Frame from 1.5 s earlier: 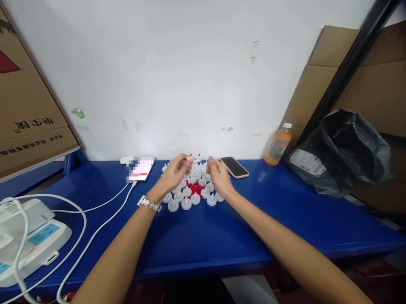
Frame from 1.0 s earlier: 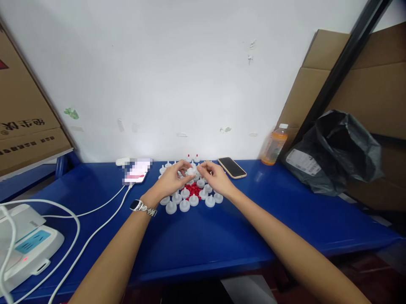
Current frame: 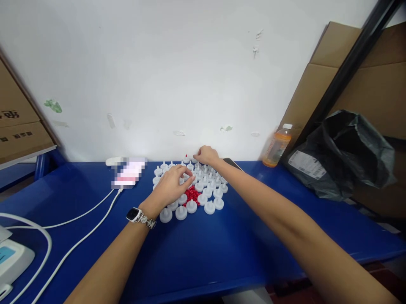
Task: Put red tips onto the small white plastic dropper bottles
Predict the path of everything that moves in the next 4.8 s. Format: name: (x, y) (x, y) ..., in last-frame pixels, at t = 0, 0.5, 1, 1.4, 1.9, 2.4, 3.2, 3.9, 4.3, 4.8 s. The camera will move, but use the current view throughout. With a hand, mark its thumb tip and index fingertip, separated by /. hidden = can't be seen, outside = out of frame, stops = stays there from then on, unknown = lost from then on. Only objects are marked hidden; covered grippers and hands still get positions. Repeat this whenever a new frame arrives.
white plastic dropper cap: (193, 160) (187, 161) (196, 174) (189, 175) (192, 177) (183, 175) (167, 169) (195, 168) hidden hidden
left hand: (195, 177)/(192, 178) (191, 173)/(187, 159) (196, 176)/(198, 164) (194, 166)/(195, 174) (200, 178)/(200, 163) (195, 165)/(194, 168) (172, 153)/(178, 166) (189, 172)/(187, 166) (188, 177)/(188, 180) (185, 176)/(186, 179)
right hand: (195, 156)/(199, 156) (194, 155)/(194, 160) (198, 161)/(203, 176) (198, 160)/(202, 176) (196, 161)/(201, 177) (198, 160)/(201, 179) (202, 161)/(208, 178) (199, 155)/(199, 155) (195, 159)/(193, 160) (185, 156)/(186, 154)

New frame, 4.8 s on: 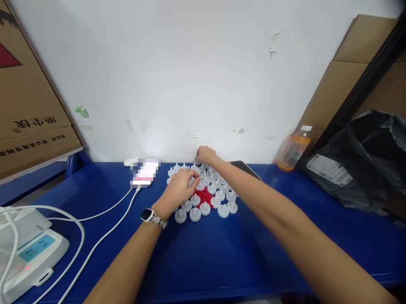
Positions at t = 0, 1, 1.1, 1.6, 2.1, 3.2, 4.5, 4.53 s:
white plastic dropper cap: (197, 160) (226, 177) (223, 177) (205, 181) (208, 166) hidden hidden hidden
left hand: (200, 178)/(199, 181) (215, 174)/(214, 169) (211, 170)/(209, 172) (203, 177)/(200, 171) (200, 184)/(196, 184) (191, 199)/(190, 199) (198, 202)/(193, 203) (198, 202)/(193, 203)
right hand: (198, 158)/(198, 156) (216, 163)/(217, 180) (217, 162)/(217, 179) (210, 184)/(208, 180) (208, 155)/(207, 156) (207, 199)/(208, 197) (209, 203)/(212, 207) (210, 203)/(212, 207)

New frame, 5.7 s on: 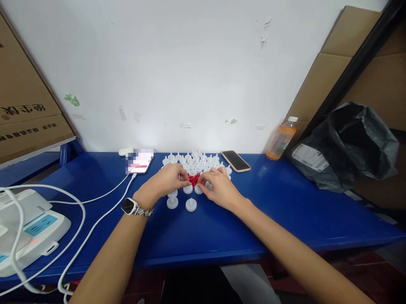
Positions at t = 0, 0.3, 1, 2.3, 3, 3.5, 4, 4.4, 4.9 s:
white plastic dropper cap: hidden hidden hidden (181, 195) (185, 169) (179, 175) (181, 166) (185, 149) (184, 152)
white plastic dropper cap: (191, 205) (191, 205) (191, 206) (196, 198) stops
left hand: (192, 183)/(187, 184) (182, 180)/(175, 185) (186, 194)/(179, 199) (187, 190)/(183, 188) (178, 160)/(186, 166) unknown
right hand: (199, 184)/(199, 186) (211, 188)/(210, 188) (193, 208)/(198, 200) (195, 171)/(194, 172) (191, 164)/(196, 167) (188, 168)/(195, 174) (189, 160)/(195, 165) (188, 145)/(186, 146) (188, 152)/(188, 153)

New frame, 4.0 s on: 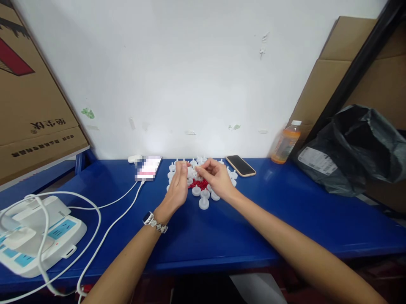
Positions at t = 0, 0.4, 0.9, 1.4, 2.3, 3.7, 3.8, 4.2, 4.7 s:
white plastic dropper cap: (190, 172) (190, 154) stops
white plastic dropper cap: hidden hidden hidden (192, 169) (191, 168) (184, 161) (191, 155) (189, 158) (191, 159)
left hand: (183, 163)/(187, 167) (187, 172)/(187, 176) (189, 173)/(187, 178) (193, 173)/(193, 167) (188, 169)/(192, 169) (182, 163)/(186, 163) (181, 166)/(182, 168) (184, 170)/(185, 174) (185, 172)/(185, 176)
right hand: (196, 166)/(201, 171) (193, 151)/(191, 152) (193, 157)/(193, 158) (198, 164)/(198, 168) (201, 171)/(202, 170) (196, 155)/(200, 157) (198, 153)/(198, 153) (193, 156)/(190, 156) (194, 162)/(195, 162)

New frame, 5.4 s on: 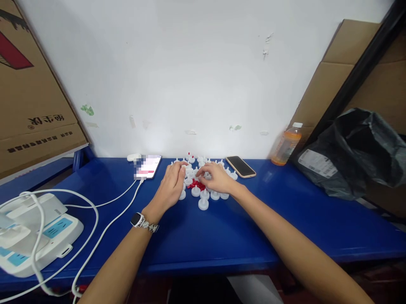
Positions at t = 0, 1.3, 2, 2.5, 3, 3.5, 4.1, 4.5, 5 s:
white plastic dropper cap: (187, 169) (192, 170) (190, 168) (191, 170) (191, 168) (193, 160) stops
small red tip: hidden (197, 166) (195, 165) (196, 168) (194, 165) hidden hidden hidden (193, 156)
left hand: (185, 169)/(189, 166) (190, 169)/(191, 169) (191, 168)/(194, 169) (185, 166)/(190, 168) (187, 164)/(190, 163) (182, 166)/(185, 169) (181, 171)/(182, 173) (188, 171)/(187, 164) (189, 171)/(192, 168)
right hand: (199, 178)/(196, 177) (197, 164)/(200, 169) (197, 163)/(202, 170) (197, 165)/(200, 168) (196, 161)/(202, 165) (195, 159)/(192, 159) (187, 165)/(189, 166) (191, 161)/(192, 165) (197, 182)/(198, 183)

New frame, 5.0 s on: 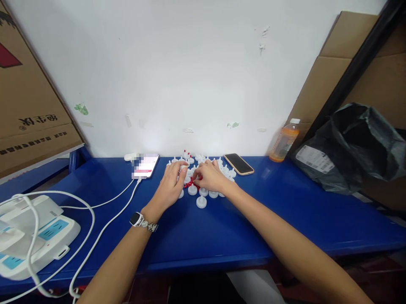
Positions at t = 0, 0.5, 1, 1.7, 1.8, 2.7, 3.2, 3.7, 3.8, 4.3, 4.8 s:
white plastic dropper cap: (185, 169) (186, 168) (187, 169) (186, 162) (192, 155) (184, 161) (184, 162) (189, 161) stops
small red tip: (192, 180) (195, 165) (192, 165) (191, 158) (195, 151) hidden hidden (188, 157) stops
left hand: (186, 169)/(189, 166) (185, 168)/(189, 166) (183, 165)/(188, 170) (179, 163)/(183, 160) (176, 162)/(178, 159) (176, 166)/(178, 168) (176, 168)/(177, 168) (179, 164)/(182, 164) (178, 164)/(182, 165) (180, 165)/(184, 167) (181, 164)/(185, 167)
right hand: (195, 181)/(195, 181) (194, 165)/(196, 167) (191, 164)/(197, 170) (192, 155)/(198, 161) (193, 152)/(198, 156) (184, 160)/(183, 160) (184, 161)/(183, 162) (188, 169)/(188, 172) (191, 176)/(191, 177) (193, 181)/(195, 182) (192, 164)/(193, 166)

